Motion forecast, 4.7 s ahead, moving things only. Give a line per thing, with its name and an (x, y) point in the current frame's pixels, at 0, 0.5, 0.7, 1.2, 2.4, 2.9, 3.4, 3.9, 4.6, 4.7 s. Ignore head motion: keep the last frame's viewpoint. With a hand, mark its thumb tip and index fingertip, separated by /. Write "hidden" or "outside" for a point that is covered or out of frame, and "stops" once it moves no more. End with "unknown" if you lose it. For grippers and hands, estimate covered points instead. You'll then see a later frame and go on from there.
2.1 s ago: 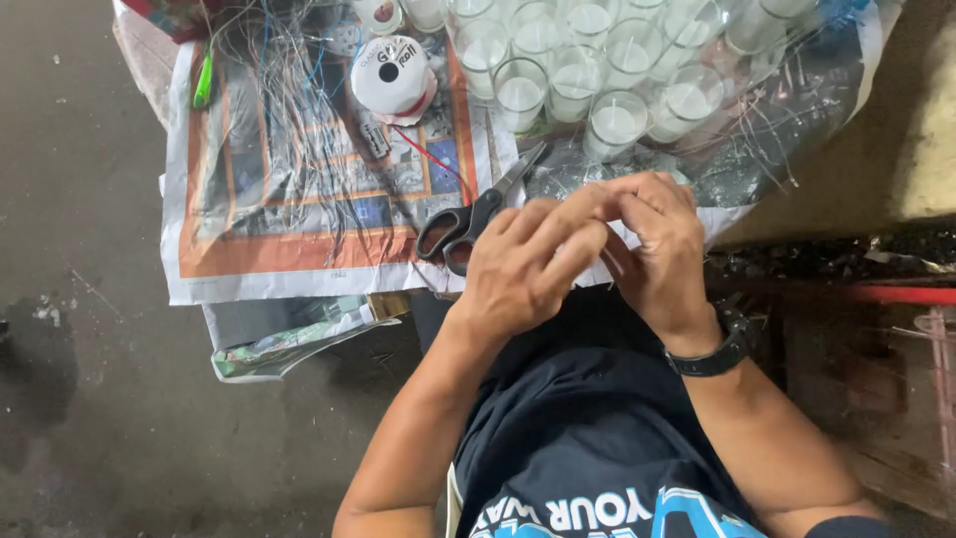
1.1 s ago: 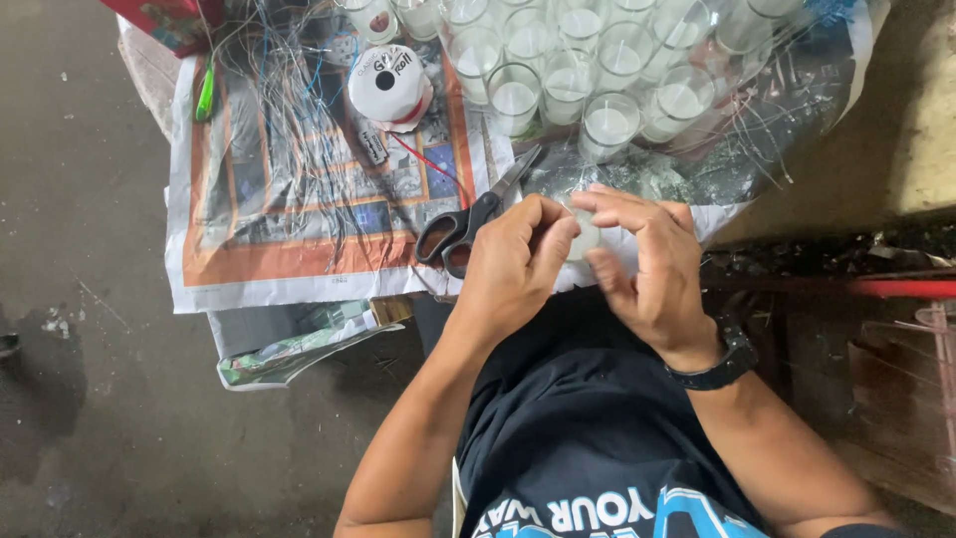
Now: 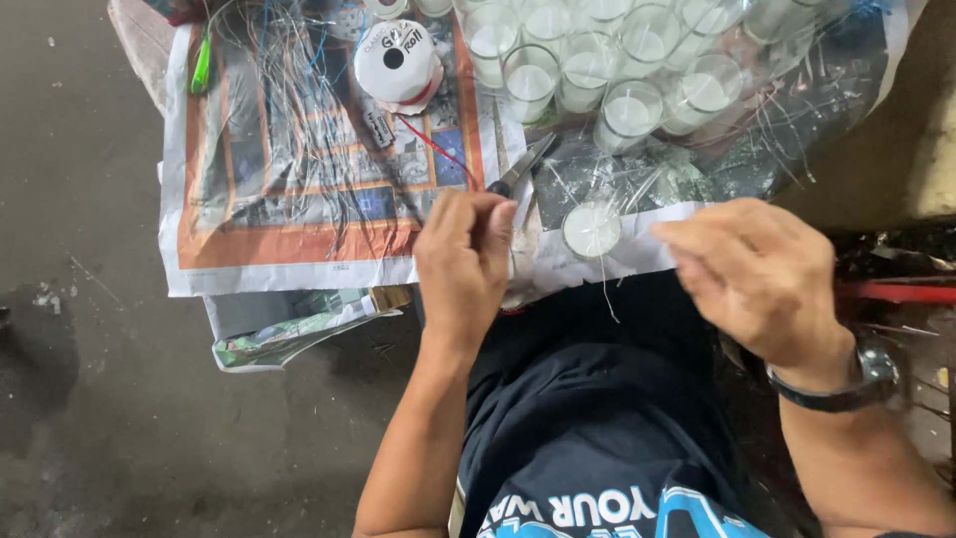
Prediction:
black-handled scissors: (505, 182) (505, 182) (505, 182) (505, 182) (505, 182) (505, 182) (485, 204) (450, 209) (437, 214) (442, 214)
thin silver string: (603, 269) (587, 217) (590, 216) (598, 213) (593, 223) (585, 230) (591, 227) hidden hidden hidden
left hand: (508, 205)/(504, 213) (568, 199)/(564, 198) (581, 256)/(590, 250) (592, 205)/(593, 210) (582, 215)/(582, 221) (527, 209)/(515, 215) (471, 251)/(451, 220) (429, 263)/(448, 213) (415, 253)/(418, 190) (414, 256)/(423, 187)
right hand: (671, 240)/(659, 230) (589, 243)/(584, 243) (595, 209)/(588, 220) (604, 212)/(598, 216) (596, 228)/(609, 231) (644, 253)/(644, 259) (653, 233)/(665, 238) (559, 232)/(550, 211) (566, 225)/(545, 197) (558, 231)/(544, 209)

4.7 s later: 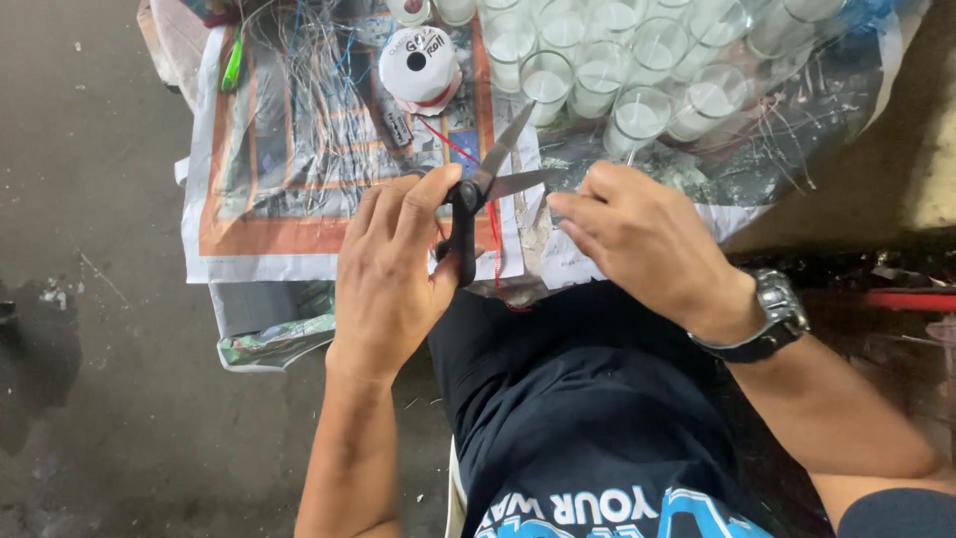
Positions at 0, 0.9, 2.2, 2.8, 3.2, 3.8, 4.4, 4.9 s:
black-handled scissors: (468, 199) (545, 222) (535, 208) (389, 228) (449, 206) stops
thin red ribbon: (497, 242) (497, 242) (497, 242) (497, 242) (497, 242) (508, 300) (601, 232) (556, 147)
left hand: (436, 243)/(451, 173) (505, 229)/(534, 194) (494, 223)/(514, 183) (369, 283)/(356, 260) (422, 228)/(418, 226) (501, 265)/(488, 264) (597, 244)/(586, 241) (536, 163)/(549, 159)
right hand: (573, 226)/(559, 205) (626, 209)/(610, 197) (622, 248)/(608, 250) (613, 295)/(603, 282) (501, 338)/(495, 303) (551, 316)/(538, 306) (600, 237)/(605, 232) (570, 229)/(568, 169)

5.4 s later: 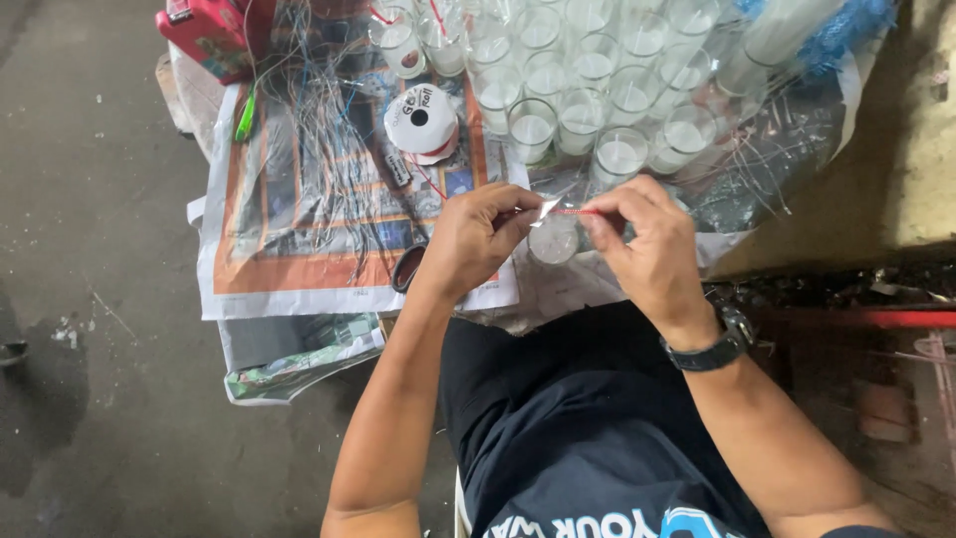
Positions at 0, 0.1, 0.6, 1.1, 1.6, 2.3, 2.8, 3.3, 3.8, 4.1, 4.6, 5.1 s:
black-handled scissors: (414, 263) (414, 263) (414, 263) (414, 263) (414, 263) (414, 263) (414, 263) (414, 263) (414, 263) (414, 263) (414, 263) (446, 236)
thin red ribbon: (571, 212) (574, 217) (555, 228) (554, 239) (559, 237) (560, 224) (565, 229) (563, 233) (552, 244) (554, 256) (561, 256) (539, 264)
left hand: (531, 214)/(548, 207) (528, 214)/(544, 209) (526, 233)/(518, 207) (557, 258)/(558, 257) (554, 241)/(552, 240) (559, 219)/(543, 202) (555, 233)/(554, 236) (555, 231)/(553, 231) (534, 268)/(526, 262) (544, 273)/(534, 267) (571, 299)/(555, 301) (419, 272)/(407, 237)
right hand: (580, 214)/(581, 211) (587, 221)/(589, 217) (581, 235)/(590, 234) (573, 241)/(600, 174) (559, 242)/(565, 223) (576, 226)/(570, 226) (574, 220)/(571, 222) (569, 229)/(566, 228) (564, 226)/(585, 194) (560, 226)/(564, 218) (541, 214)/(566, 221) (546, 260)/(593, 175)

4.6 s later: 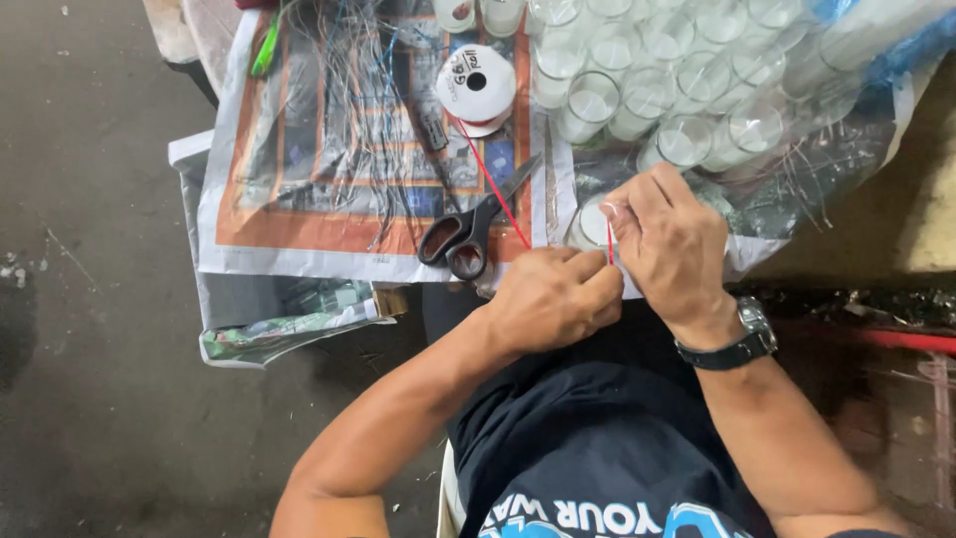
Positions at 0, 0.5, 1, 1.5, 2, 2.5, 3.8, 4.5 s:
glass candle in clear wrap: (596, 223) (626, 205) (626, 205) (626, 205) (626, 205) (626, 205) (626, 205) outside
black-handled scissors: (480, 221) (487, 209) (457, 252) (545, 375) (584, 304) (568, 277) (463, 177) (464, 195)
thin red ribbon: (609, 244) (585, 249) (585, 249) (597, 242) (584, 243) (601, 267) stops
left hand: (618, 289)/(600, 289) (455, 244)/(450, 204) (437, 292)/(438, 253) (536, 453)/(566, 371) (594, 353)/(600, 309) (570, 332)/(580, 260) (474, 234)/(460, 167) (477, 224)/(441, 171)
right hand: (599, 196)/(621, 207) (603, 246)/(664, 161) (634, 243)/(668, 198) (638, 224)/(646, 211) (662, 220)/(652, 224) (666, 206)/(648, 196) (620, 217)/(621, 140) outside

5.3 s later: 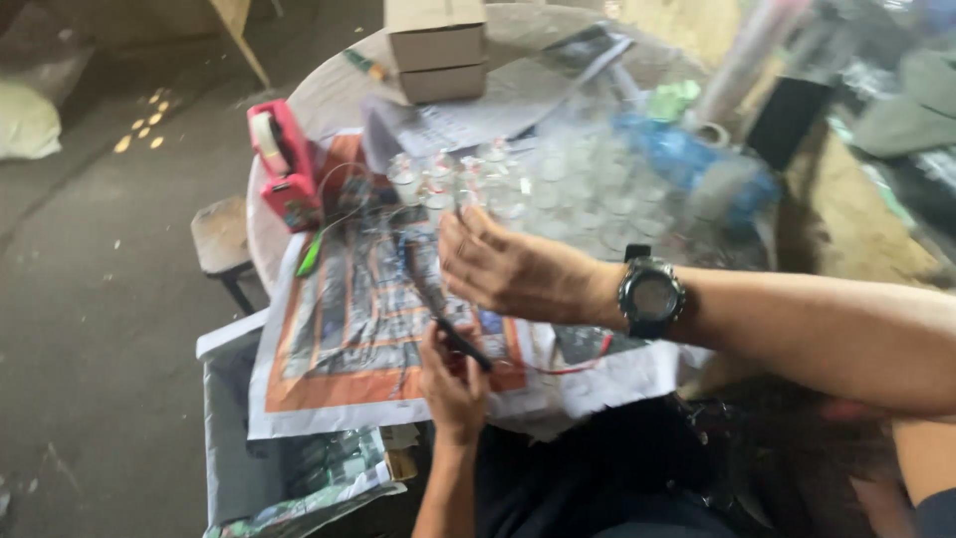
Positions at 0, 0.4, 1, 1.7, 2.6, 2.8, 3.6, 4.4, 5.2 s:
black-handled scissors: (453, 335) (466, 335) (534, 310) (537, 296) stops
glass candle in clear wrap: (555, 200) (555, 200) (555, 200) (568, 200) (630, 284) (630, 284) (630, 284) (630, 284) (645, 296)
thin silver string: hidden hidden hidden hidden hidden hidden (497, 335) (628, 388) hidden
left hand: (468, 354)/(437, 322) (479, 356)/(451, 317) (509, 311)/(510, 298) (559, 182)/(555, 185) (471, 285)/(470, 277) (446, 290)/(446, 283) (490, 350)/(483, 365) (623, 389)/(609, 328) (648, 305)/(638, 298)
right hand: (466, 273)/(451, 254) (700, 437)/(690, 428) (724, 419)/(715, 410) (708, 415)/(701, 409) (720, 414)/(695, 390) (737, 434)/(706, 405) (795, 407)/(777, 389) (648, 391)/(639, 394) (616, 319)/(641, 270)

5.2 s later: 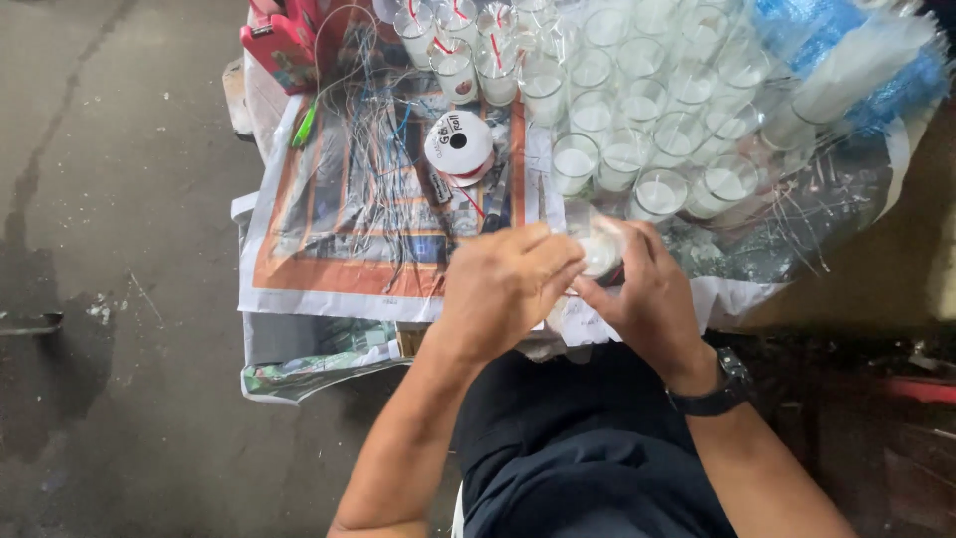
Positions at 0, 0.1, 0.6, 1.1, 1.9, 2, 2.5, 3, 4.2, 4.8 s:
glass candle in clear wrap: (597, 253) (593, 260) (598, 259) (594, 269) (604, 269) (601, 269) (600, 272) (594, 276) (702, 331) (671, 317)
left hand: (586, 265)/(577, 256) (544, 236)/(561, 239) (586, 272)/(582, 222) (594, 259)/(588, 249) (597, 259)/(593, 260) (597, 259)/(593, 260) (590, 270)/(592, 247) (586, 264)/(586, 254) (547, 227)/(533, 240) (555, 263)/(554, 273)
right hand: (571, 276)/(604, 223) (568, 283)/(602, 228) (607, 291)/(601, 217) (594, 249)/(597, 245) (624, 269)/(611, 242) (617, 266)/(609, 243) (604, 265)/(606, 251) (599, 260)/(597, 258) (727, 313)/(704, 305) (676, 302)/(654, 304)

